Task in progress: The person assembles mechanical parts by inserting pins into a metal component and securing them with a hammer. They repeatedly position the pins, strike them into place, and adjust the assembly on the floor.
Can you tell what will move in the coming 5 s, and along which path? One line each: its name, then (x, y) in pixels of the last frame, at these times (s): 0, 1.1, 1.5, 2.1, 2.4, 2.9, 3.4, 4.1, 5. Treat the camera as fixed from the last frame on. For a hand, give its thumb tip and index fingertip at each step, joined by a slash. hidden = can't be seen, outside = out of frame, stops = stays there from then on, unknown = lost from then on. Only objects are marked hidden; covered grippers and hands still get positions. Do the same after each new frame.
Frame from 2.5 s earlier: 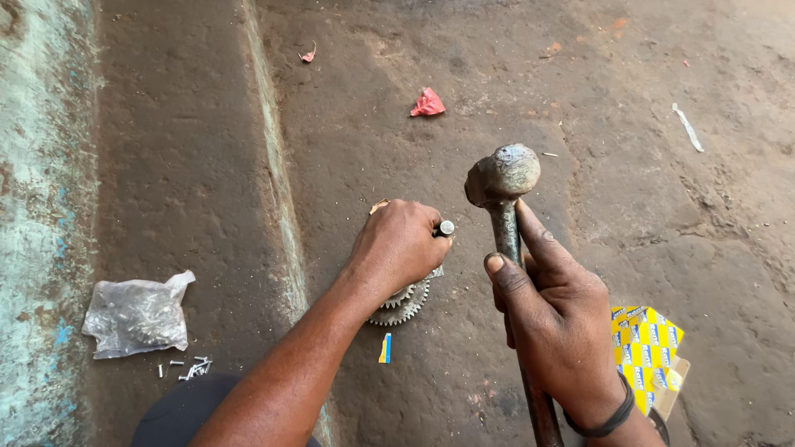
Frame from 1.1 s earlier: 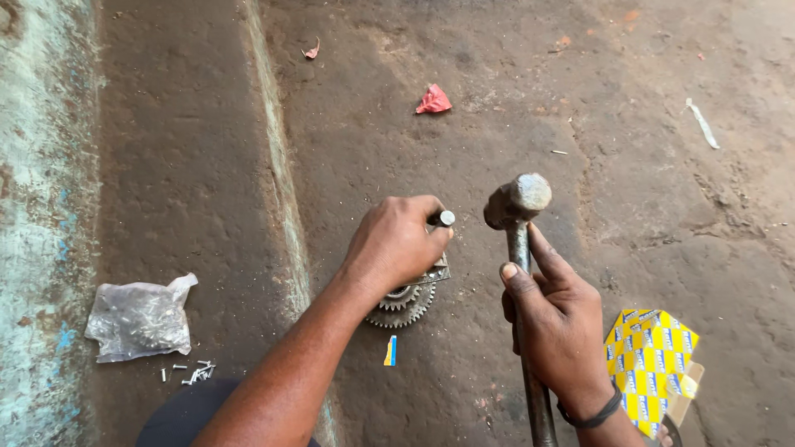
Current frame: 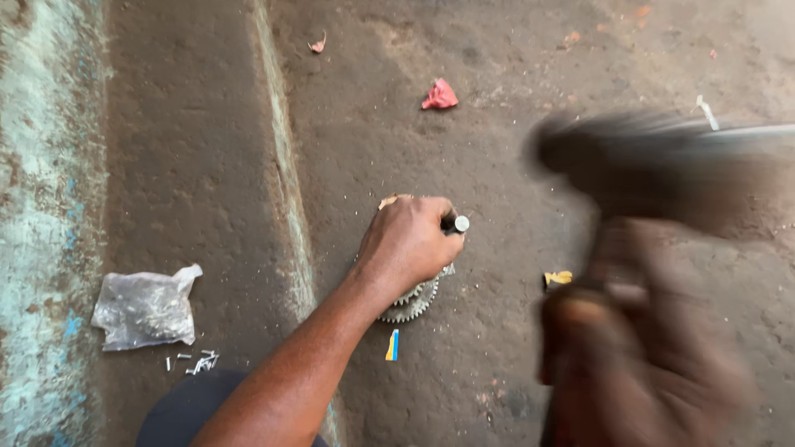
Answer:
metal hammer: (615, 230) (484, 357) stops
steel punch rod: (457, 225) (471, 219) (466, 210) (423, 191) (399, 188) (423, 255) (428, 249) (425, 231) (445, 213)
curved metal brake shoe: (443, 268) hidden hidden (404, 256) (421, 237) (437, 282) (441, 281) (432, 269) (437, 258)
left hand: (459, 229)/(452, 221) (469, 229)/(459, 222) (467, 217)/(456, 212) (436, 197)/(423, 189) (419, 195)/(401, 189) (431, 263)/(416, 249) (434, 250)/(423, 240) (439, 239)/(420, 229) (456, 220)/(440, 213)
right hand: (584, 308)/(629, 217) (402, 373)/(395, 358) (213, 358)/(215, 351) (219, 345)/(220, 332) (415, 306)/(412, 295) (467, 279)/(463, 267) (466, 276)/(462, 265) (453, 264)/(446, 252) (456, 247)/(445, 239)

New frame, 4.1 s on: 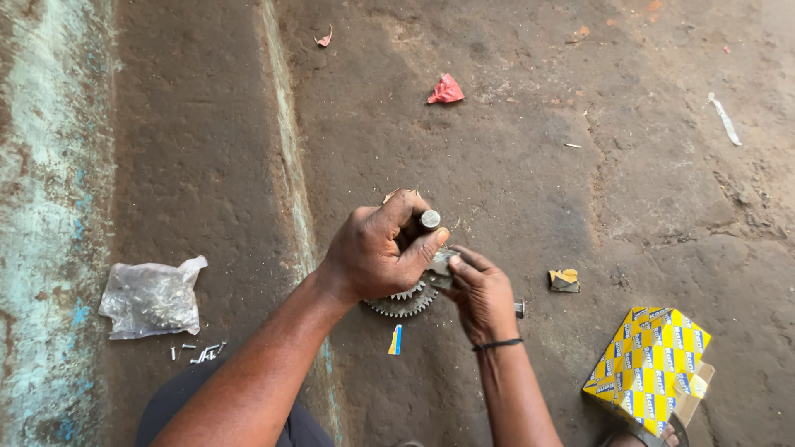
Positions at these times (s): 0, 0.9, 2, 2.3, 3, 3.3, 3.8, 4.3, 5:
metal hammer: (518, 312) (518, 312) (518, 312) (518, 312) (518, 312) (502, 338) (524, 303) (578, 269) (543, 278)
steel punch rod: (427, 223) (448, 206) (460, 216) (449, 211) (459, 212) stops
curved metal brake shoe: (435, 263) (440, 252) (444, 253) (437, 252) (450, 251) stops
left hand: (441, 232)/(423, 222) (459, 213)/(444, 206) (464, 224)/(466, 210) (452, 219)/(452, 202) (464, 223)/(461, 211) (466, 222)/(462, 211) (468, 227)/(463, 213) (468, 228)/(462, 217) (466, 229)/(459, 220)
right hand: (457, 259)/(450, 247) (459, 242)/(449, 235) (459, 244)/(451, 237) (460, 247)/(452, 245) (477, 264)/(484, 264) (488, 330)/(521, 313) (504, 283)/(514, 282) (508, 246)/(525, 193) (494, 259)/(509, 209)

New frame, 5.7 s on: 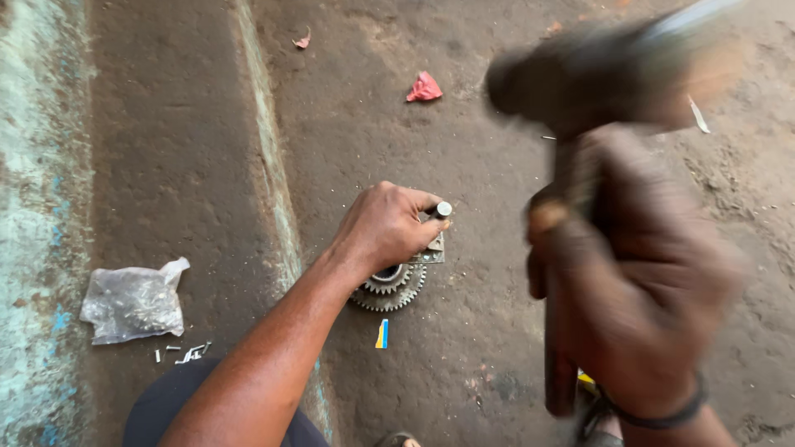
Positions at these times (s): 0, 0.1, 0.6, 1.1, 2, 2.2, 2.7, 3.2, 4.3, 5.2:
metal hammer: (581, 161) (613, 138) (522, 200) (474, 248) (489, 216) (494, 219) (471, 237) (495, 193) (480, 223) (521, 160)
left hand: (441, 220)/(441, 209) (443, 223)/(444, 209) (438, 219)/(432, 205) (445, 225)/(437, 211) (443, 225)/(438, 210) (445, 223)/(440, 211) (446, 219)/(436, 216) (440, 215)/(428, 212) stops
right hand: (564, 225)/(574, 164) (557, 214)/(564, 167) (499, 231)/(514, 178) (459, 260)/(467, 222) (476, 261)/(491, 221) (491, 250)/(501, 208) (467, 249)/(480, 208) (503, 240)/(522, 190) (482, 238)/(497, 191) (536, 239)/(563, 175)

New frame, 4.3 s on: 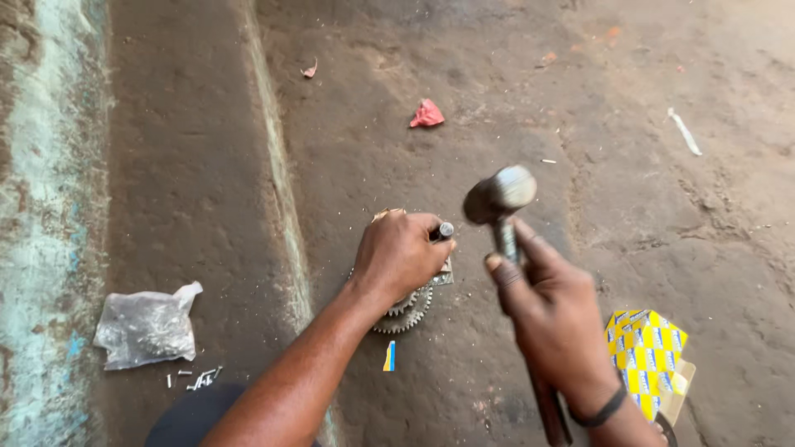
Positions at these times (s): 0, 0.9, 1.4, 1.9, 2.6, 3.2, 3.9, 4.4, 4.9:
metal hammer: (512, 267) (563, 223) (506, 293) (511, 406) stops
steel punch rod: hidden (421, 207) hidden (412, 290) (207, 324) outside (150, 300) (138, 262) (305, 433)
curved metal brake shoe: (441, 271) (440, 269) (430, 263) (445, 273) (414, 260) (354, 265) (222, 256) (215, 264) (210, 273)
left hand: (454, 242)/(440, 237) (451, 236)/(435, 238) (442, 226)/(430, 218) (432, 258)/(415, 258) (311, 188)/(311, 197) (285, 201)/(357, 185) (204, 208)/(189, 241) (205, 215)/(182, 236) (361, 254)/(374, 267)
right hand: (493, 264)/(505, 218) (550, 269)/(572, 209) (496, 289)/(513, 266) (500, 276)/(466, 281) (481, 261)/(448, 262) (450, 245)/(401, 258) (510, 325)/(519, 273) (501, 343)/(502, 289) (384, 342)/(394, 293)

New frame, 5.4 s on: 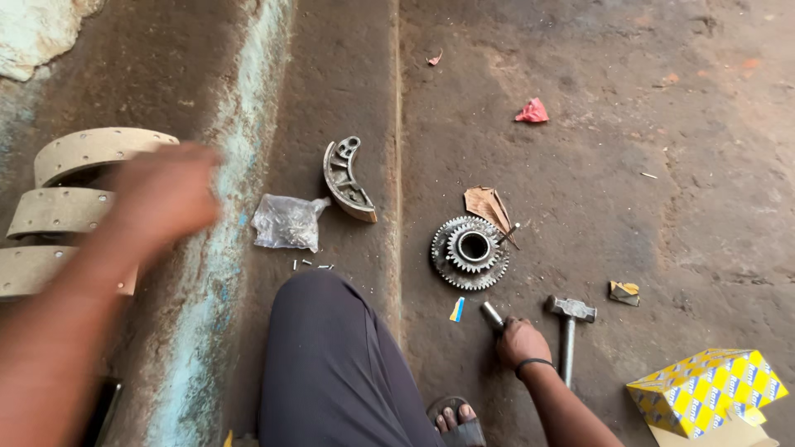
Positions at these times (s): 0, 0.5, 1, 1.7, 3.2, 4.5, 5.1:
steel punch rod: (497, 323) (518, 318) (566, 345) stops
curved brake shoe with beige lining: (65, 212) (124, 217) (327, 173) (508, 311) (485, 308) (496, 318) (501, 287)
left hand: (203, 197)/(220, 154) (116, 248)/(147, 204) (323, 210)/(327, 153) (479, 316)/(475, 289) (454, 276)/(456, 267) (458, 290)/(458, 275) (488, 291)/(485, 287)
right hand: (502, 327)/(506, 322) (501, 324)/(519, 320) (515, 302)/(527, 309) (555, 289)/(542, 290) (498, 317)/(495, 300) (507, 335)/(503, 319) (498, 314)/(509, 301)

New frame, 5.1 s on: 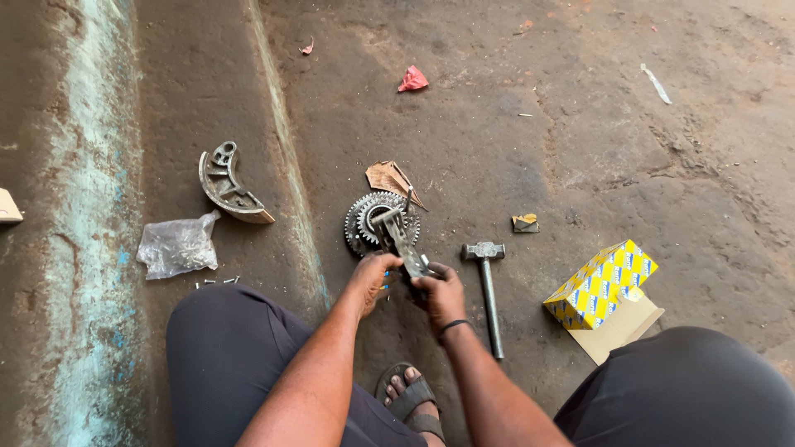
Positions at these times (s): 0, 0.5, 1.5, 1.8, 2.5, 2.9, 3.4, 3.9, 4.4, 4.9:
steel punch rod: (426, 277) (426, 277) (448, 203) (431, 226) (412, 208) (391, 103) (327, 8) (336, 22) (344, 51) (351, 87)
curved brake shoe with beige lining: (404, 248) (385, 225) (402, 175) (404, 177) (408, 177) (409, 172) (421, 163) (410, 166) (422, 161) (424, 164)
left hand: (402, 256)/(401, 254) (393, 218)/(399, 222) (410, 173)/(412, 169) (414, 177)/(417, 176) (414, 182)/(403, 167) (405, 180)/(400, 167) (400, 179)/(414, 152) (408, 179)/(411, 161) (419, 176)/(417, 154) (424, 172)/(415, 160)
right hand: (415, 276)/(426, 260) (437, 247)/(421, 255) (442, 264)/(449, 252) (439, 290)/(443, 281) (441, 264)/(435, 277) (439, 197)/(436, 205) (423, 165)/(432, 162) (409, 167)/(414, 155) (437, 164)/(445, 151) (479, 279)/(499, 269)

